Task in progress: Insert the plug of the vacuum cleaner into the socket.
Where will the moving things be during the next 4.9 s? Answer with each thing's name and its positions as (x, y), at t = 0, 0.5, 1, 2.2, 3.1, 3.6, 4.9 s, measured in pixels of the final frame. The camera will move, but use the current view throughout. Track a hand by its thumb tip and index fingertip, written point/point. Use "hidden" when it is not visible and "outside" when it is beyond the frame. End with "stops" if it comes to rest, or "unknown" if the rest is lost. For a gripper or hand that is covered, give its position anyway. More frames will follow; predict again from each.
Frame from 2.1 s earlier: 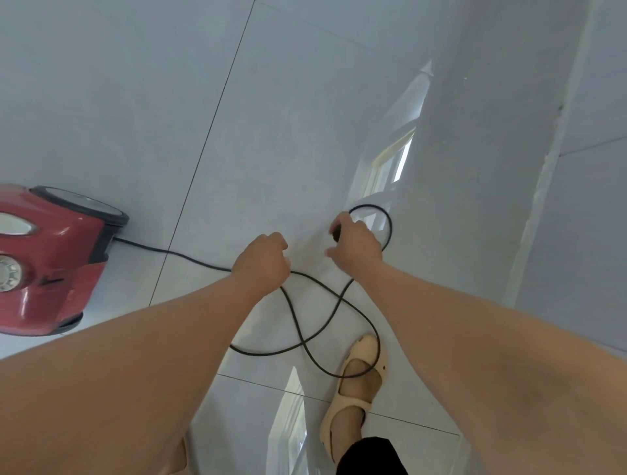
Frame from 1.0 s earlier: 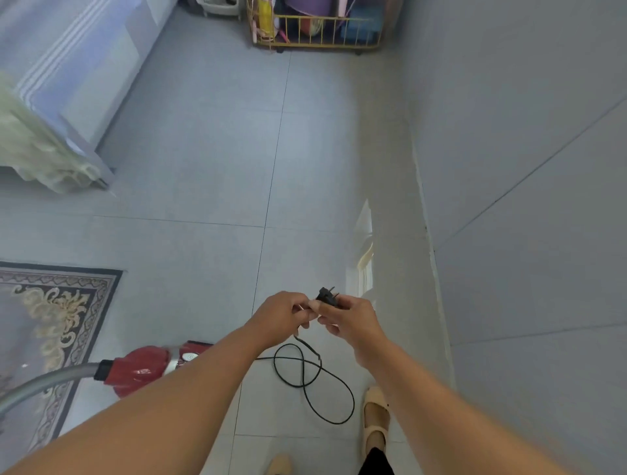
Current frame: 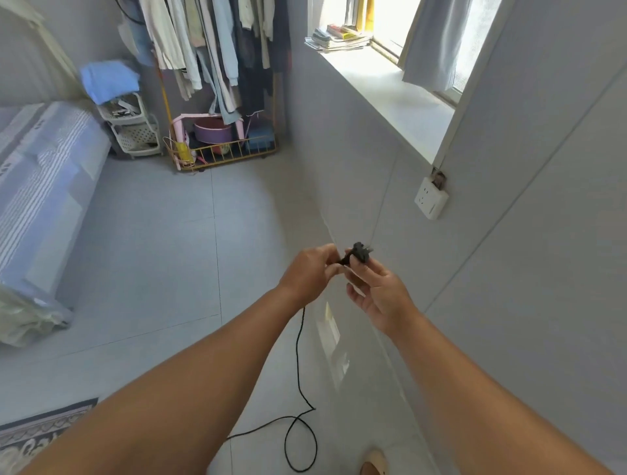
black power plug with cord: (360, 253) (410, 153) (403, 179) (416, 187) (420, 184) (423, 182) hidden
left hand: (342, 265)/(336, 267) (384, 157)/(381, 154) (380, 193)/(378, 198) (398, 197)/(395, 199) (407, 191)/(402, 195) (392, 194)/(389, 198) (228, 374)/(230, 382)
right hand: (348, 261)/(344, 254) (405, 158)/(388, 160) (393, 180)/(388, 187) (413, 191)/(405, 193) (418, 186)/(414, 187) (413, 186)/(409, 192) (259, 344)/(262, 349)

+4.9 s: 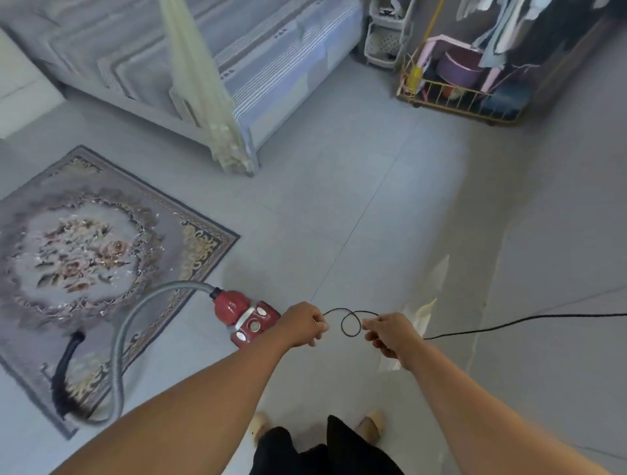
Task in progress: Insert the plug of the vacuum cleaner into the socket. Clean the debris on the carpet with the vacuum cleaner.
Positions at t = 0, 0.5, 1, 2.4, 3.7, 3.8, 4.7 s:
left hand: (326, 325)/(322, 331) (140, 347)/(144, 351) (46, 339)/(52, 344) (184, 307)/(193, 298) (213, 302)/(224, 293) (207, 303)/(218, 292) (97, 325)/(102, 315)
right hand: (366, 325)/(365, 331) (180, 333)/(182, 340) (108, 310)/(108, 314) (200, 332)/(209, 328) (212, 337)/(222, 341) (208, 336)/(209, 340) (105, 310)/(107, 312)

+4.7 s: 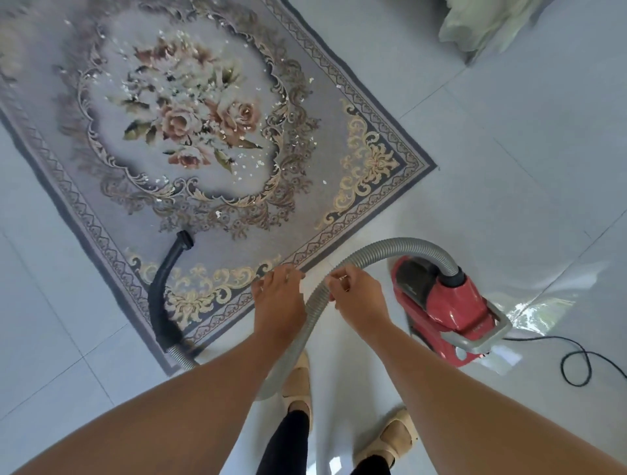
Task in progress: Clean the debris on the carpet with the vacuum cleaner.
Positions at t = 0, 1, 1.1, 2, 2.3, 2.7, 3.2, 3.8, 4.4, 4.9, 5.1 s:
black vacuum nozzle with grey hose: (158, 289) (158, 289) (158, 289) (153, 293) (156, 290) (154, 279) (137, 258) (155, 252) (199, 228) (213, 217) (231, 208)
left hand: (295, 291)/(301, 270) (165, 293)/(162, 287) (164, 299)/(161, 293) (164, 330)/(153, 333) (169, 321)/(162, 329) (153, 303)/(146, 316) (151, 284)/(143, 299) (169, 251)/(182, 257) (208, 228)/(216, 236) (225, 219)/(230, 226) (244, 209)/(246, 219)
right hand: (327, 275)/(327, 279) (204, 275)/(208, 273) (204, 279)/(207, 277) (174, 323)/(177, 317) (178, 324)/(182, 315) (151, 334)/(169, 320) (168, 323)/(178, 298) (212, 294)/(218, 266) (219, 255)/(228, 246) (234, 243)/(244, 233) (253, 234)/(262, 225)

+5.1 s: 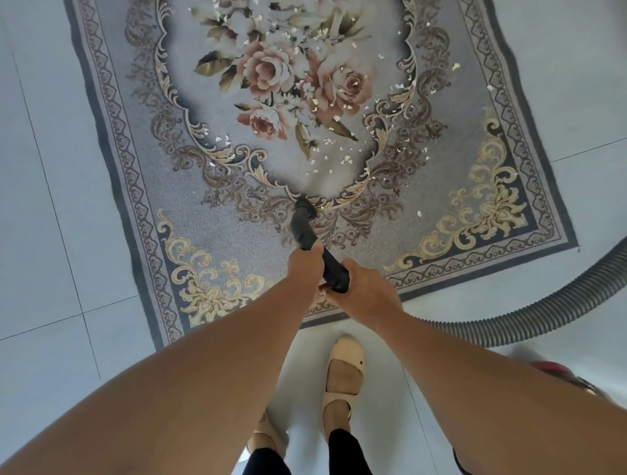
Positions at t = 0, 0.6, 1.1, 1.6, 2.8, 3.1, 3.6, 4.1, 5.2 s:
black vacuum nozzle with grey hose: (303, 230) (355, 215) (294, 164) (316, 168) (320, 154) (337, 153) (330, 136) (383, 150) (398, 178)
left hand: (321, 242)/(318, 251) (369, 230)/(365, 239) (308, 179)/(307, 184) (328, 181)/(325, 190) (330, 166)/(319, 176) (344, 168)/(335, 175) (338, 147)/(330, 156) (389, 164)/(377, 172) (404, 194)/(395, 201)
right hand: (323, 288)/(340, 278) (373, 273)/(392, 265) (317, 213)/(331, 202) (342, 215)/(355, 203) (347, 201)/(360, 188) (362, 202)/(377, 192) (347, 183)/(364, 175) (399, 199)/(411, 188) (428, 228)/(440, 219)

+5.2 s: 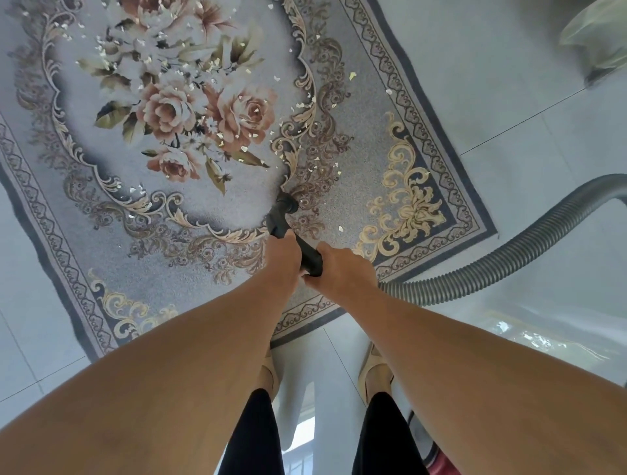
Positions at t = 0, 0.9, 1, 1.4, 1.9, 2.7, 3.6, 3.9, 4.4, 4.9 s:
black vacuum nozzle with grey hose: (277, 222) (352, 252) (359, 253) (349, 208) (326, 168) (336, 145) (327, 91) (353, 74) (373, 64) (390, 53)
left hand: (289, 233)/(288, 238) (364, 263)/(359, 268) (374, 265)/(369, 271) (360, 219)/(355, 228) (334, 176)/(331, 186) (344, 158)/(330, 166) (343, 102)/(333, 105) (365, 80)/(349, 73) (392, 68)/(355, 57) (410, 50)/(368, 47)
right hand: (306, 270)/(320, 256) (386, 304)/(396, 287) (395, 306)/(404, 288) (382, 261)/(399, 246) (352, 212)/(366, 200) (361, 193)/(379, 183) (340, 138)/(360, 132) (362, 113)/(381, 104) (387, 97)/(397, 61) (406, 78)/(411, 42)

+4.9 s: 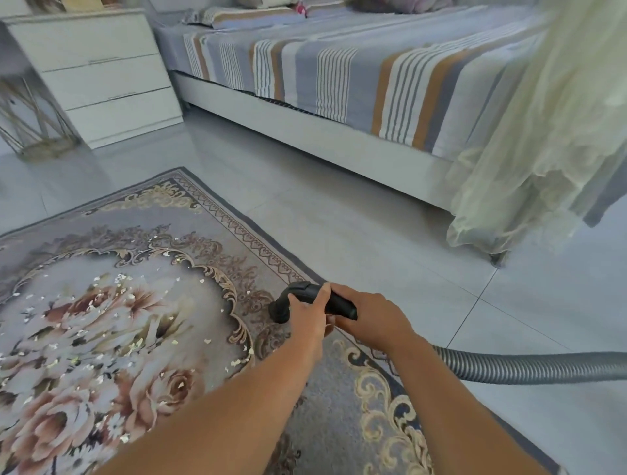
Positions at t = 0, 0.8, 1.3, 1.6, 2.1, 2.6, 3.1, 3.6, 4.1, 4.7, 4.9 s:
black vacuum nozzle with grey hose: (309, 293) (356, 297) (300, 284) (286, 285) (269, 293) (279, 309) (222, 278) (230, 289) (201, 302) (193, 293) (201, 312)
left hand: (328, 285)/(289, 292) (374, 290)/(335, 298) (314, 290)/(295, 287) (275, 316)/(275, 311) (210, 362)/(222, 350) (178, 386)/(195, 376) (183, 384)/(190, 369) (154, 386)/(168, 361) (136, 396)/(147, 382) (123, 411)/(132, 400) (135, 412)/(146, 401)
right hand: (333, 311)/(324, 280) (383, 317)/(369, 286) (318, 302)/(313, 271) (299, 303)/(298, 273) (284, 318)/(282, 279) (296, 339)/(299, 299) (228, 297)/(242, 264) (235, 305)/(246, 276) (206, 316)/(213, 290) (199, 309)/(218, 285) (210, 336)/(226, 306)

